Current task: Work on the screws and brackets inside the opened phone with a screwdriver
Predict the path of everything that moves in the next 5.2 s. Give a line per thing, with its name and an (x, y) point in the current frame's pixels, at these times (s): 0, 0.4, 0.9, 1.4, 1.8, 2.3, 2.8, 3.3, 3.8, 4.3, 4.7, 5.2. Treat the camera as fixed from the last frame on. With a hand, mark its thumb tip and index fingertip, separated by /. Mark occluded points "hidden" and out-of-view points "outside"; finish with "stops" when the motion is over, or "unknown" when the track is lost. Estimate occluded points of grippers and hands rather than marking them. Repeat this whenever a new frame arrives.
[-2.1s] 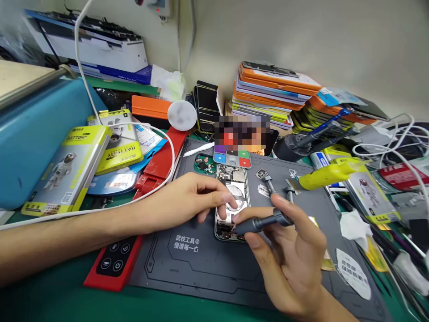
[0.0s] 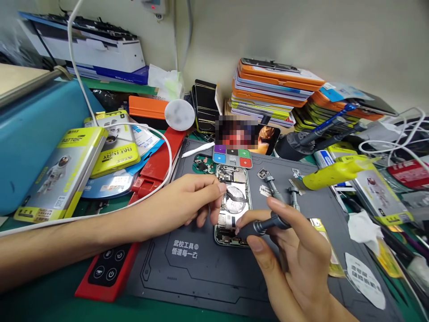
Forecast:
gray precision screwdriver: (260, 227) (253, 238) (255, 236) (254, 237) (254, 235) (256, 238) (255, 242) (260, 242) (260, 241) (258, 242) (297, 205) (287, 202)
left hand: (229, 188)/(217, 211) (230, 189)/(217, 212) (233, 195)/(223, 216) (237, 207)/(229, 220) (236, 198)/(222, 218) (236, 199)/(222, 218) (240, 200)/(216, 219) (239, 202)/(212, 218) (244, 213)/(234, 221) (235, 188)/(216, 213) (235, 186)/(214, 208) (238, 217)/(241, 221)
right hand: (254, 243)/(275, 203) (248, 246)/(263, 216) (249, 255)/(270, 213) (276, 252)/(275, 214) (277, 244)/(269, 210) (269, 248)/(262, 216) (254, 250)/(250, 224) (247, 258)/(254, 223) (251, 248)/(255, 218) (249, 254)/(253, 220) (292, 212)/(327, 170) (292, 204)/(313, 167)

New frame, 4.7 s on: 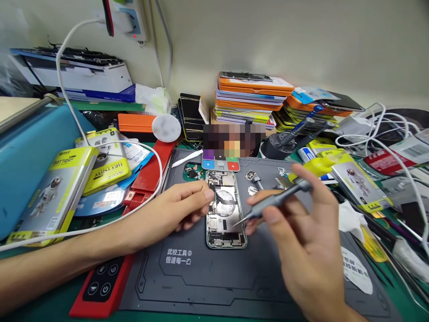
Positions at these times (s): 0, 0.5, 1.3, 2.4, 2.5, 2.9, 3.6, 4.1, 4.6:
gray precision screwdriver: (271, 202) (264, 200) (256, 197) (257, 200) (257, 199) (256, 200) (255, 200) (249, 221) (231, 234)
left hand: (218, 190)/(202, 213) (224, 219)/(228, 223) (224, 222)/(233, 222) (224, 219)/(226, 224) (225, 219)/(226, 224) (225, 221)/(228, 225) (227, 227)/(233, 227) (212, 178)/(221, 198) (211, 181)/(216, 203)
right hand: (268, 209)/(291, 168) (267, 201)/(283, 166) (262, 197)/(268, 168) (262, 201)/(270, 169) (261, 201)/(270, 169) (261, 200)/(269, 170) (260, 199)/(263, 168) (249, 223)/(268, 179) (229, 242)/(241, 215)

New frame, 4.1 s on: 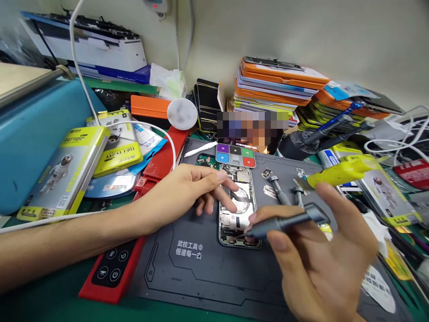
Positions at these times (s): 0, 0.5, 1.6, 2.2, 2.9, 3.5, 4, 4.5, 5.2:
gray precision screwdriver: (278, 224) (253, 235) (248, 246) (248, 256) (246, 251) (244, 244) (243, 245) (244, 241) (246, 242)
left hand: (233, 172)/(240, 195) (231, 176)/(234, 200) (238, 171)/(221, 202) (230, 171)/(209, 196) (217, 168)/(201, 198) (241, 176)/(233, 189) (246, 185)/(238, 195) (225, 169)/(228, 186) (230, 175)/(228, 194)
right hand: (275, 226)/(312, 180) (245, 242)/(273, 218) (264, 253)/(248, 225) (261, 257)/(249, 240) (252, 259)/(245, 233) (254, 250)/(247, 227) (251, 250)/(243, 232) (248, 249)/(247, 221) (249, 251)/(242, 226)

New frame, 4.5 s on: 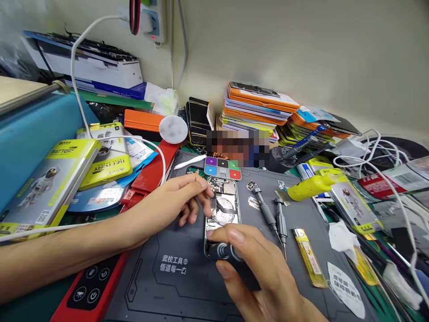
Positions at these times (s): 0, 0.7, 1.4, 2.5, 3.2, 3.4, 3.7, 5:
gray precision screwdriver: (224, 251) (225, 252) (227, 252) (269, 212) (264, 217) (268, 217) (268, 216) (265, 215)
left hand: (210, 181)/(213, 198) (214, 187)/(212, 205) (214, 188)/(212, 207) (227, 231)/(227, 234) (231, 236)/(231, 238) (229, 229)/(232, 236) (230, 232)/(233, 233) (229, 237)/(236, 235)
right hand: (229, 259)/(224, 231) (229, 261)/(220, 236) (229, 263)/(226, 231) (273, 215)/(293, 179) (268, 222)/(290, 182) (272, 223)/(295, 182) (271, 218)/(293, 185) (270, 218)/(287, 187)

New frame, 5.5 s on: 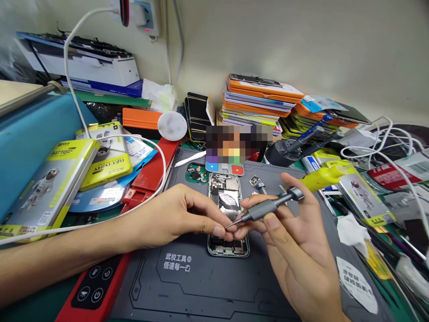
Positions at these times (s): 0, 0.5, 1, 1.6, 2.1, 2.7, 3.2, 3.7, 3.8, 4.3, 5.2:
gray precision screwdriver: (265, 207) (265, 208) (262, 206) (261, 205) (264, 228) (244, 242) (237, 247) (232, 251) (233, 248) (226, 253) hidden
left hand: (233, 234)/(239, 232) (235, 235)/(241, 233) (233, 237)/(243, 233) (232, 231)/(241, 229) (219, 187)/(221, 201) (217, 194)/(222, 208) (217, 196)/(224, 209) (217, 196)/(224, 209) (218, 197)/(223, 210) (218, 198)/(223, 212) (225, 199)/(222, 212)
right hand: (273, 208)/(283, 177) (271, 207)/(281, 177) (269, 205)/(275, 175) (270, 202)/(271, 173) (259, 236)/(289, 196) (243, 251)/(254, 215) (240, 255)/(246, 231) (245, 255)/(233, 228) (246, 254)/(237, 231) (240, 265)/(226, 239) (247, 274)/(216, 258)

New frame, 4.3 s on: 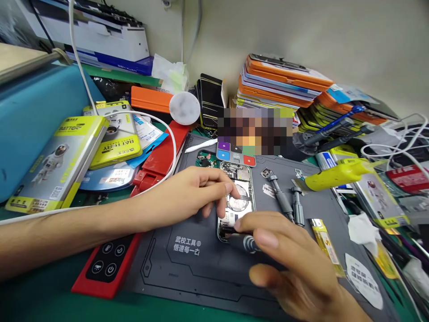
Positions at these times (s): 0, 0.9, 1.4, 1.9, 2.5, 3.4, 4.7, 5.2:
gray precision screwdriver: (247, 243) hidden hidden (251, 242) (238, 239) (245, 243) (240, 238) (260, 244)
left hand: (233, 188)/(237, 201) (241, 188)/(235, 202) (237, 189)/(236, 202) (231, 181)/(236, 203) (231, 183)/(238, 203) (230, 179)/(237, 199) (231, 182)/(238, 203) (229, 185)/(237, 205)
right hand: (256, 256)/(254, 229) (265, 265)/(239, 247) (259, 271)/(237, 244) (256, 267)/(234, 252) (250, 256)/(240, 243) (249, 257)/(245, 240) (260, 255)/(239, 248) (282, 256)/(273, 229)

